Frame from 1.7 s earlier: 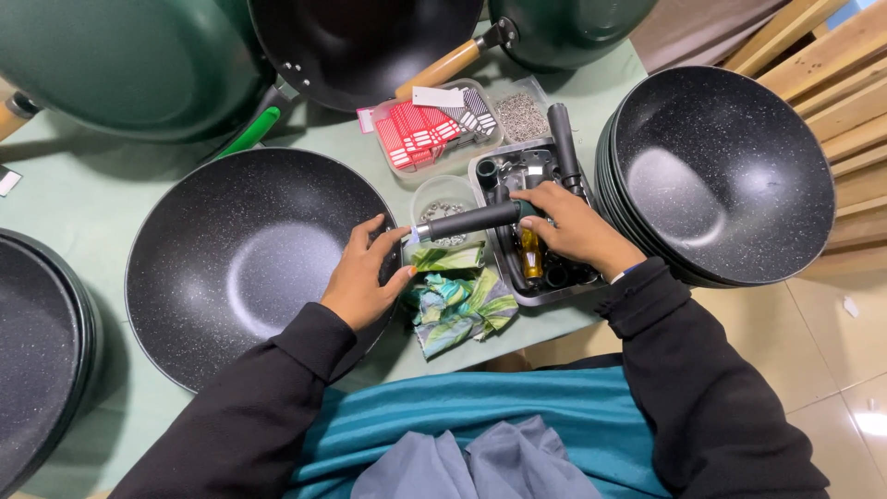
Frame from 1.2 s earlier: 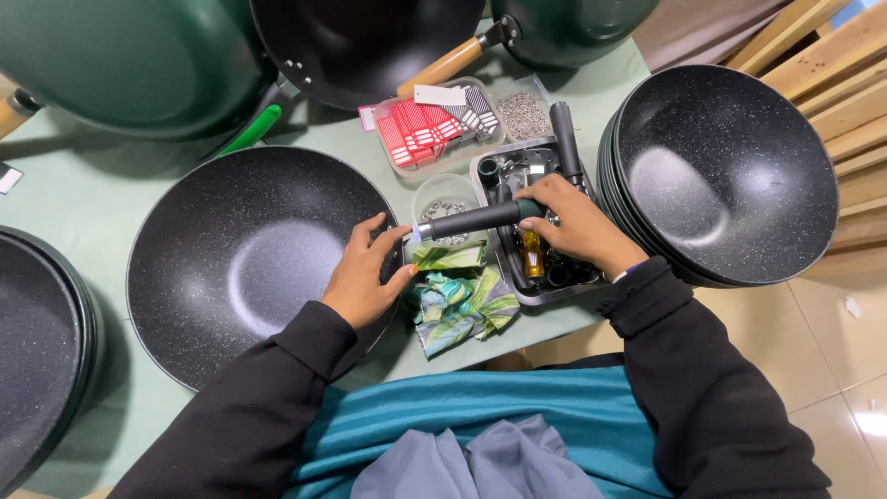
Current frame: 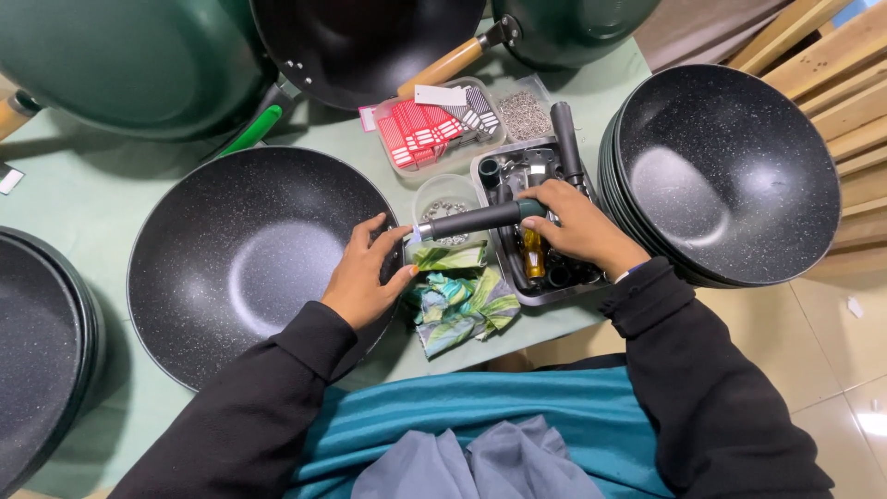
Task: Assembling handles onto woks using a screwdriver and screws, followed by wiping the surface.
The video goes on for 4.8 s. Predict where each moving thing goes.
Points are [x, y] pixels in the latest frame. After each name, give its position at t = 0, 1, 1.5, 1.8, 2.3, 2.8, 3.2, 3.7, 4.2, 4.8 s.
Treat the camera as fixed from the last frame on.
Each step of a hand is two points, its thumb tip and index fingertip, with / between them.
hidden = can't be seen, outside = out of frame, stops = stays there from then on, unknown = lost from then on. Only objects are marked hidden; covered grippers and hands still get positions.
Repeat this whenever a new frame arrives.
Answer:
right hand: [525, 223]/[522, 200] [522, 225]/[520, 202] [524, 214]/[523, 200] [523, 214]/[526, 192] [525, 210]/[526, 193] [527, 217]/[525, 194] [532, 209]/[532, 195] [533, 208]/[536, 197] [533, 208]/[532, 202] [553, 206]/[543, 189]

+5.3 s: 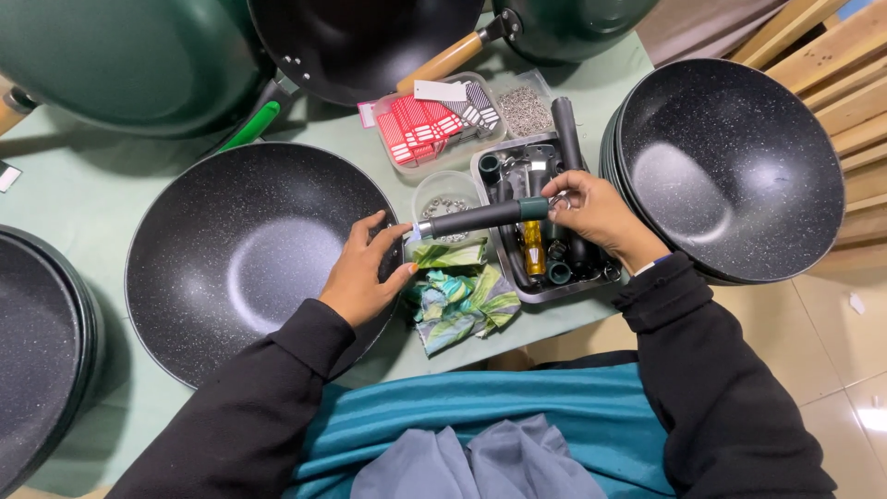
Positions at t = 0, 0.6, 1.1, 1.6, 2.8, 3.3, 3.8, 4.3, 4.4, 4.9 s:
right hand: [551, 217]/[547, 194] [552, 217]/[542, 197] [554, 203]/[540, 194] [557, 190]/[546, 194] [557, 200]/[546, 198] [554, 206]/[550, 182] [554, 211]/[543, 191] [554, 202]/[546, 206] stops

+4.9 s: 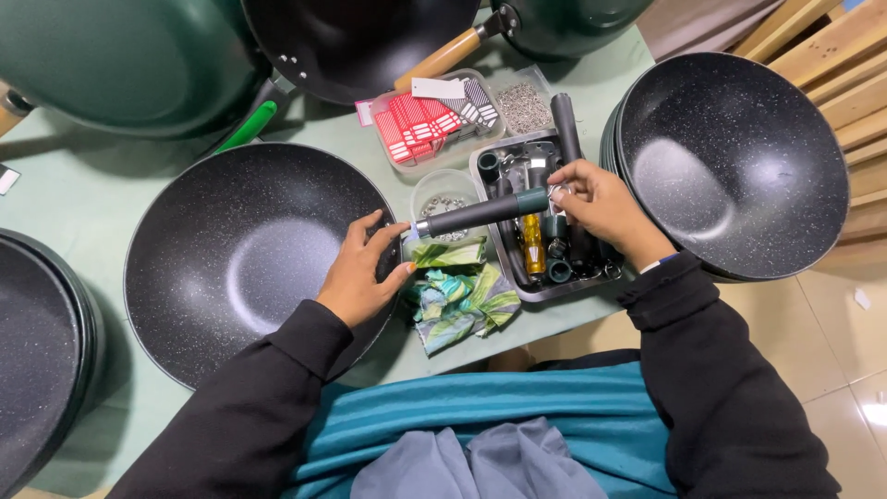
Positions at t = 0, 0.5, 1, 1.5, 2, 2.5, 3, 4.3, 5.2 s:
right hand: [555, 198]/[554, 180] [558, 185]/[554, 201] [556, 203]/[552, 179] [552, 188]/[547, 184] [555, 194]/[548, 188] [554, 188]/[554, 185] [552, 189]/[548, 183] [554, 191]/[550, 182] [554, 186]/[549, 198]

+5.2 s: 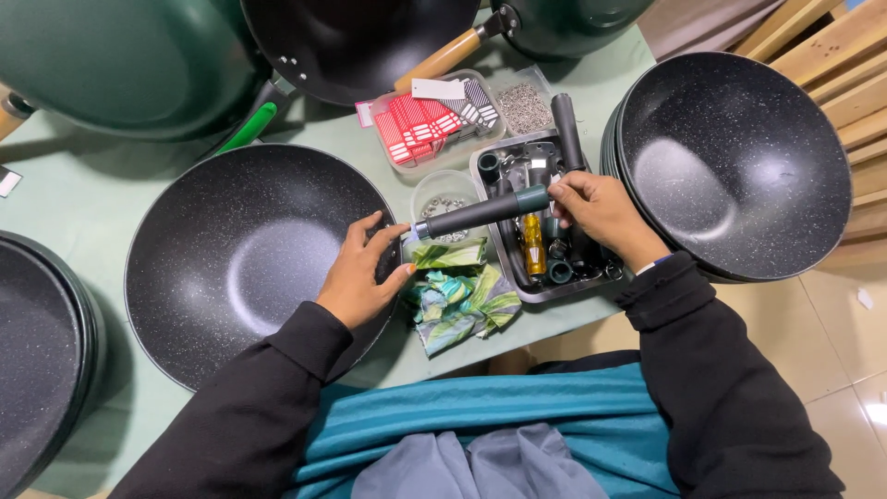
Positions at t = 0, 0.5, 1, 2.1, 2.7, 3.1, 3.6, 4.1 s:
right hand: [555, 185]/[549, 197] [554, 185]/[549, 179] [554, 203]/[548, 174] [551, 197]/[548, 179] [553, 185]/[555, 205] [552, 206]/[552, 174] [556, 187]/[551, 198] [551, 190]/[549, 181]

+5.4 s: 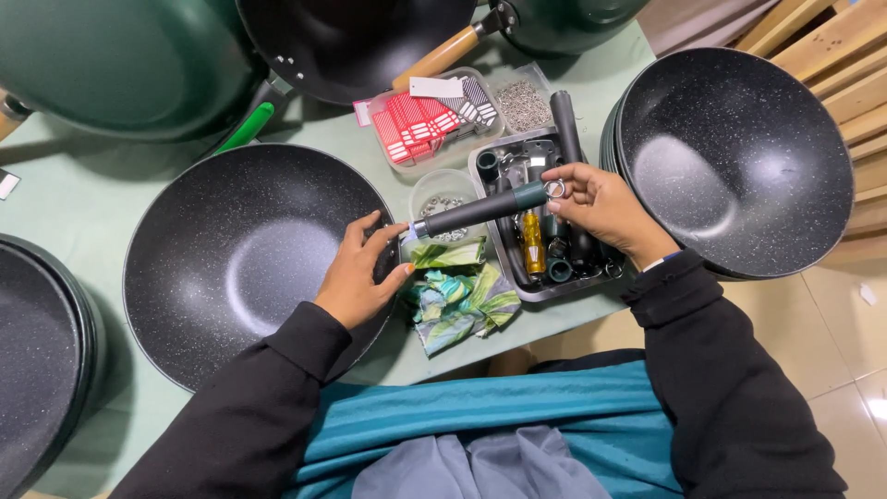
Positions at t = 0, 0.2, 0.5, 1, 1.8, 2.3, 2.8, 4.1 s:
right hand: [549, 205]/[547, 175] [555, 193]/[546, 183] [554, 182]/[553, 202] [551, 201]/[552, 175] [551, 184]/[551, 183] [556, 186]/[549, 188] [552, 188]/[550, 172] [548, 191]/[542, 177]

